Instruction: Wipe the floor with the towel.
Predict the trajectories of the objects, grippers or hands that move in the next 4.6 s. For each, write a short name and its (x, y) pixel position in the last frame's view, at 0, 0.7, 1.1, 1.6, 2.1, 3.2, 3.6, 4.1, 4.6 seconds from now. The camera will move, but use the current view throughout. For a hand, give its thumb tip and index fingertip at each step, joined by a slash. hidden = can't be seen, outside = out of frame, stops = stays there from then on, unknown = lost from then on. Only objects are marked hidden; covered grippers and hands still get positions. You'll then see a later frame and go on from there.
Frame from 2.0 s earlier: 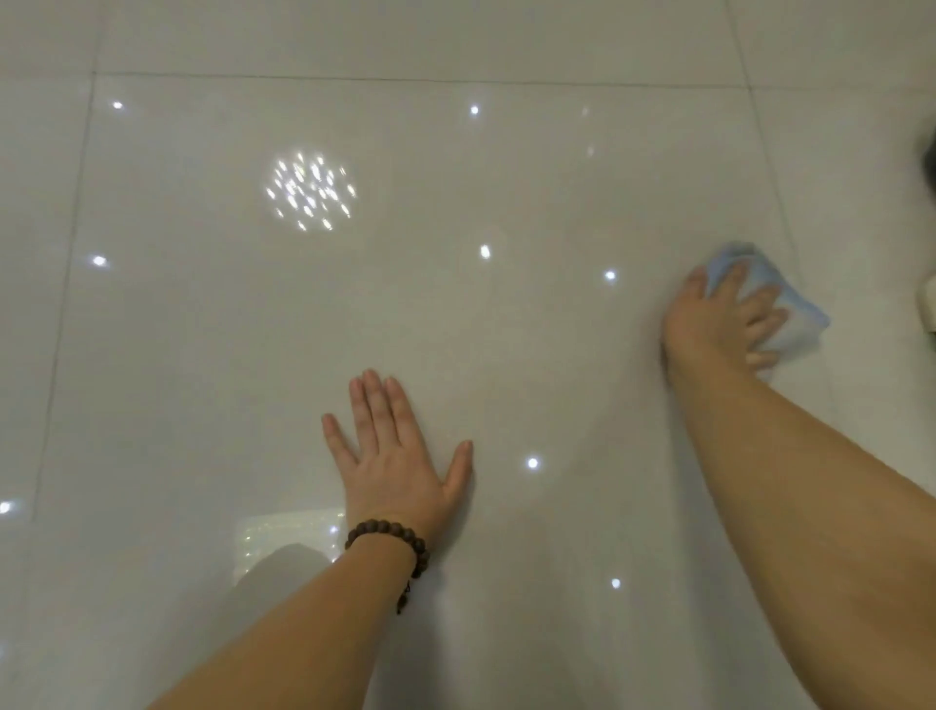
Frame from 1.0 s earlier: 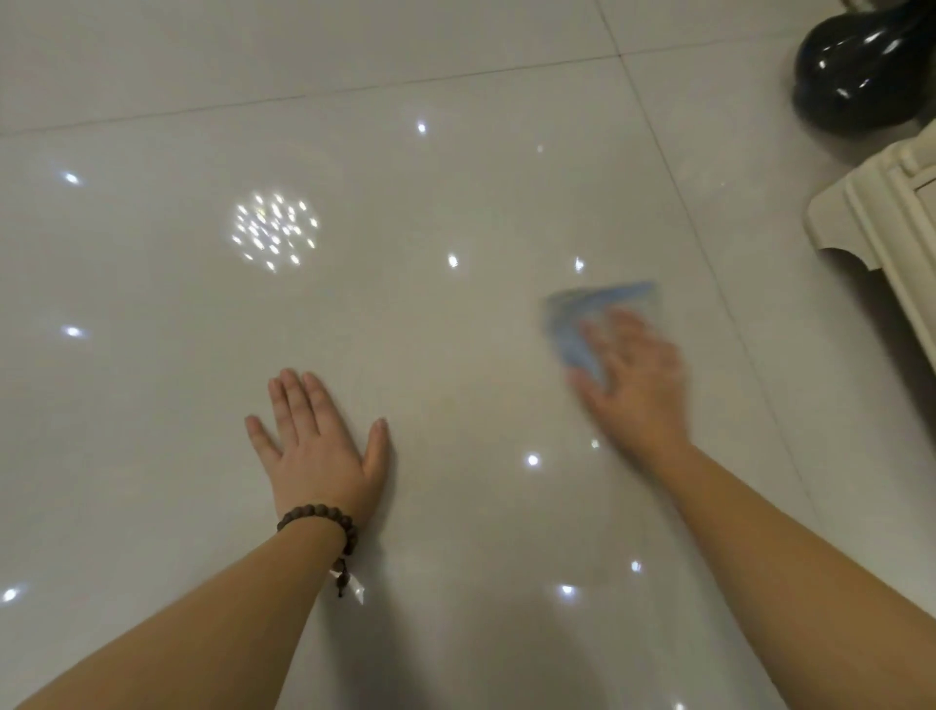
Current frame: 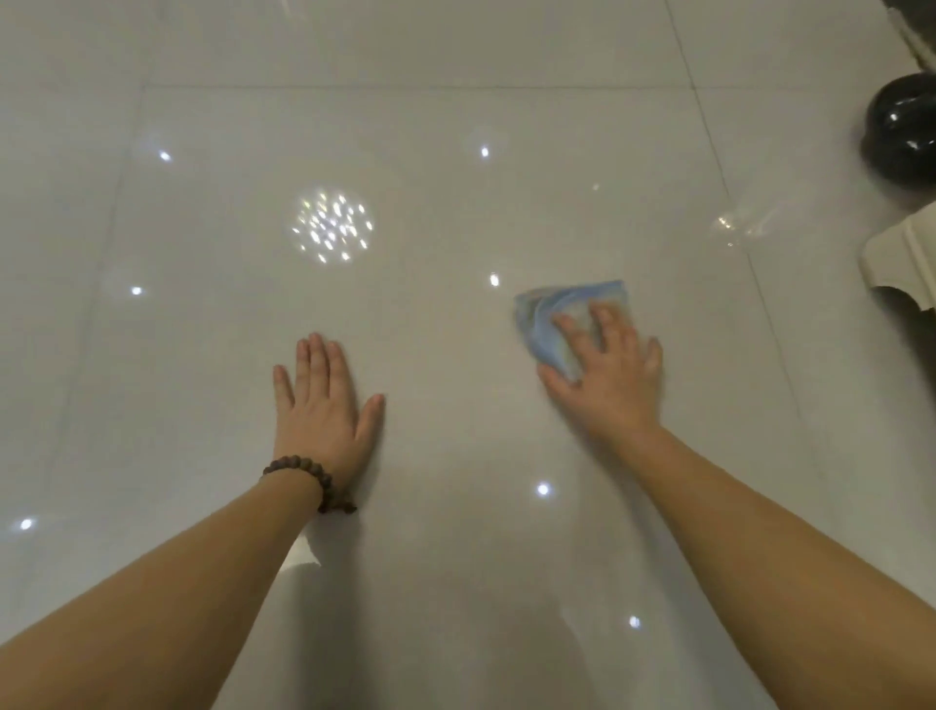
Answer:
light blue towel: (575, 326) (533, 221) (159, 483) (57, 431) (176, 306) (170, 347) (277, 312) (449, 324) (417, 507)
left hand: (378, 391)/(330, 340) (109, 581)/(0, 594) (126, 593)/(17, 614) (151, 596)/(15, 614) (169, 590)/(36, 606) (168, 594)/(33, 605) (206, 628)/(46, 643) (257, 654)/(83, 649) outside/(105, 656)
right hand: (546, 369)/(562, 321) (494, 244)/(534, 218) (214, 514)/(161, 499) (69, 485)/(46, 438) (152, 346)/(176, 306) (162, 391)/(174, 351) (254, 349)/(279, 295) (432, 360)/(441, 317) (417, 567)/(406, 506)

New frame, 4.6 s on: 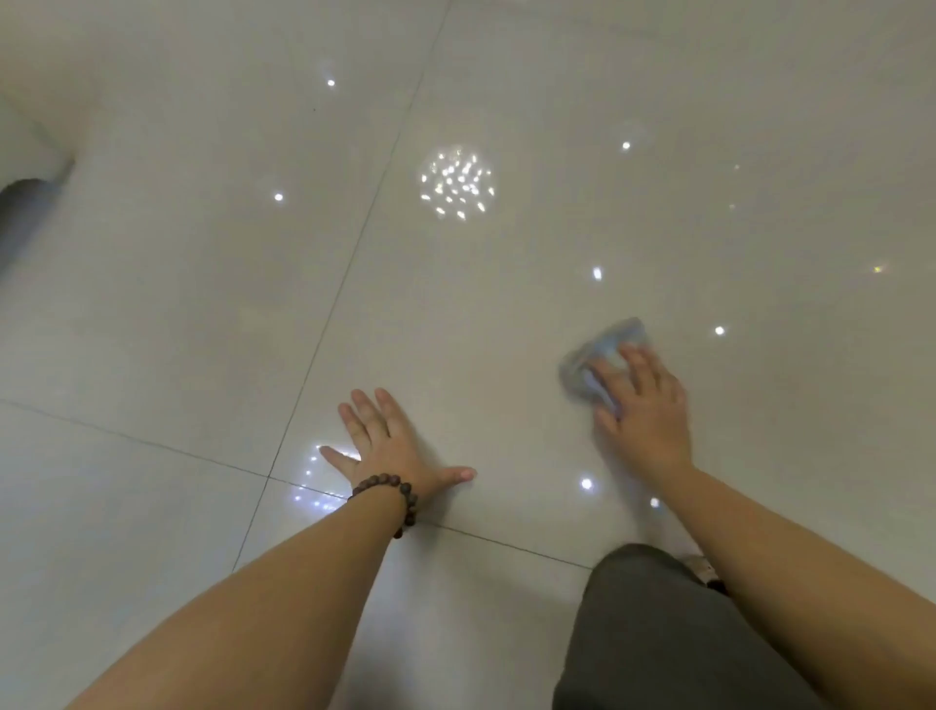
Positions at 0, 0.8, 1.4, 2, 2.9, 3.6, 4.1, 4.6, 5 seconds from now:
light blue towel: (608, 365) (568, 470) (684, 368) (886, 475) (631, 514) (842, 667) (665, 616) (782, 662) outside
left hand: (478, 469)/(374, 389) (466, 474)/(387, 416) (612, 545)/(516, 436) (609, 555)/(518, 435) (598, 558)/(516, 438) (612, 646)/(519, 490) (605, 645)/(524, 494) (602, 648)/(527, 498) (600, 644)/(528, 501)
right hand: (599, 407)/(595, 364) (558, 519)/(556, 462) (643, 391)/(663, 355) (831, 476)/(887, 458) (629, 560)/(620, 513) (798, 685)/(847, 646) (614, 654)/(609, 596) (723, 657)/(748, 620) outside

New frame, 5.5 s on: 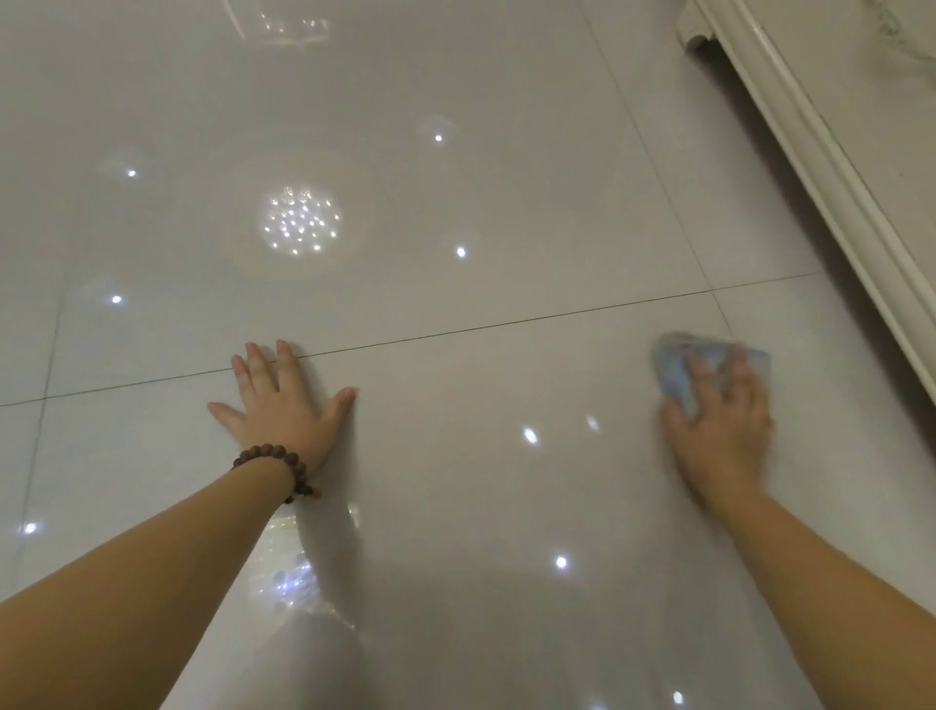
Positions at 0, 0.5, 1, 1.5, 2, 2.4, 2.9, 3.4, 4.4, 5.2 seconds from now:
light blue towel: (711, 376) (216, 543) (298, 352) (194, 327) (279, 297) (104, 445) (77, 585) (375, 400) outside (124, 477)
left hand: (351, 384)/(278, 342) (114, 505)/(47, 495) (145, 648)/outside (172, 677)/outside (172, 680)/outside (164, 682)/outside (164, 681)/outside (163, 681)/outside outside outside
right hand: (669, 398)/(690, 353) (221, 616)/(183, 582) (281, 394)/(279, 350) (164, 373)/(162, 328) (249, 333)/(265, 291) (140, 482)/(114, 451) (118, 629)/(70, 601) (341, 443)/(361, 400) outside (100, 519)/(109, 471)

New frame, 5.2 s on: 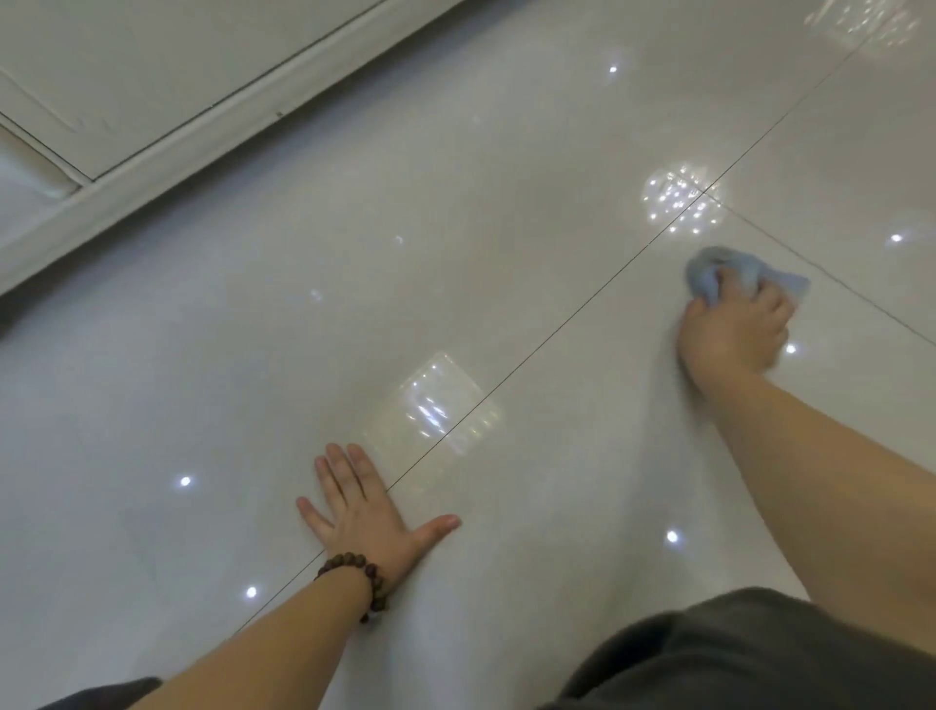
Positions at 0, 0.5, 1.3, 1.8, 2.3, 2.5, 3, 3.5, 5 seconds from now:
light blue towel: (743, 287) (818, 388) (680, 509) (759, 506) outside outside outside outside outside
left hand: (460, 507)/(343, 444) (530, 499)/(434, 408) (575, 461)/(499, 374) (575, 462)/(501, 375) (654, 568)/(620, 454) outside/(755, 638) outside/(757, 643) outside/(764, 650) outside/(764, 645)
right hand: (702, 296)/(725, 274) (777, 401)/(793, 379) (639, 530)/(666, 497) (699, 503)/(736, 492) outside outside outside outside outside

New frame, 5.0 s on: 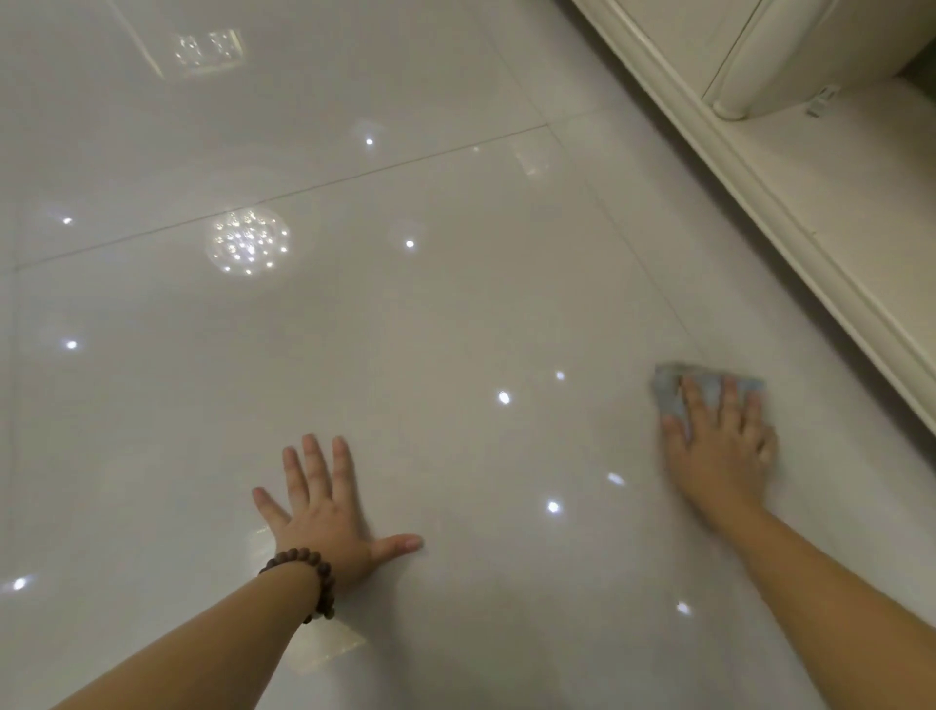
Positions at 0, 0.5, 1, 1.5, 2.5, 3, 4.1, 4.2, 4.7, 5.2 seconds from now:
light blue towel: (706, 403) (617, 558) (654, 598) (530, 627) outside (238, 622) outside outside outside outside
left hand: (425, 528)/(331, 434) (416, 577)/(322, 480) outside/(381, 580) outside/(385, 586) outside outside outside outside outside outside
right hand: (666, 418)/(682, 385) (605, 598)/(594, 540) (625, 632)/(630, 574) (513, 696)/(502, 623) outside (203, 678)/(214, 605) outside outside/(665, 695) outside outside

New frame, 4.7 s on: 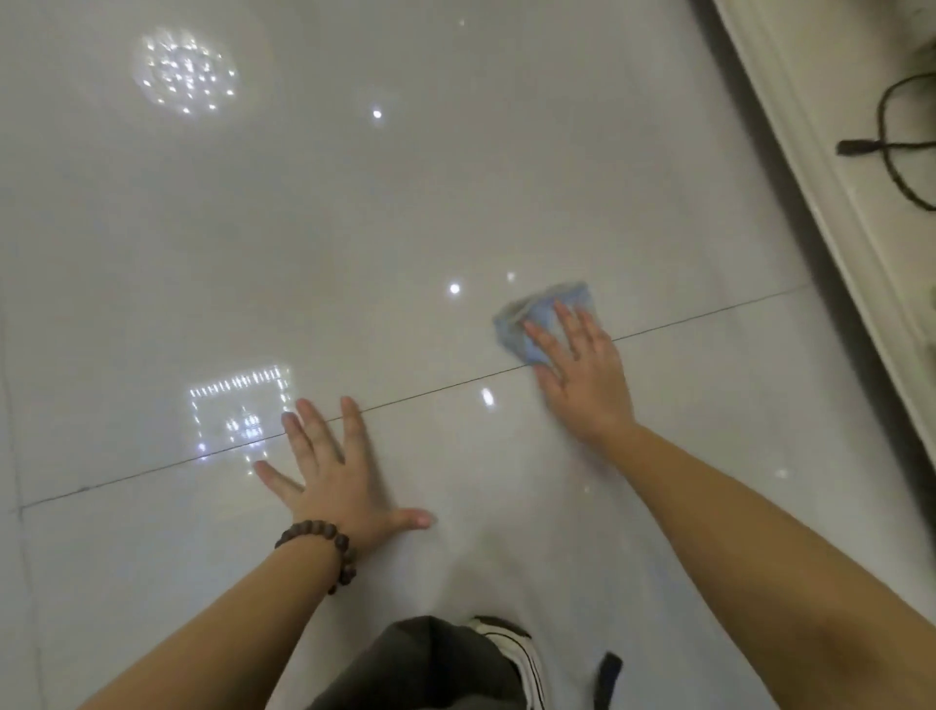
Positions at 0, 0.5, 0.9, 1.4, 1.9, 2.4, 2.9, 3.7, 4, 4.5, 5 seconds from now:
light blue towel: (546, 325) (495, 383) (670, 538) (562, 535) (569, 366) (481, 503) (456, 537) (88, 599) (105, 584) (561, 515) (668, 580)
left hand: (445, 507)/(335, 396) (448, 517)/(339, 395) (448, 541)/(351, 403) (456, 537)/(355, 408) (448, 533)/(353, 402) (442, 526)/(347, 400) (304, 591)/(182, 550) outside outside outside outside/(507, 630)
right hand: (545, 363)/(538, 329) (470, 422)/(479, 370) (637, 547)/(661, 508) (523, 568)/(511, 527) (533, 378)/(525, 341) (449, 522)/(450, 475) (413, 558)/(417, 507) (61, 655)/(37, 605) (62, 640)/(38, 593) (516, 510)/(536, 466) (645, 613)/(644, 570)

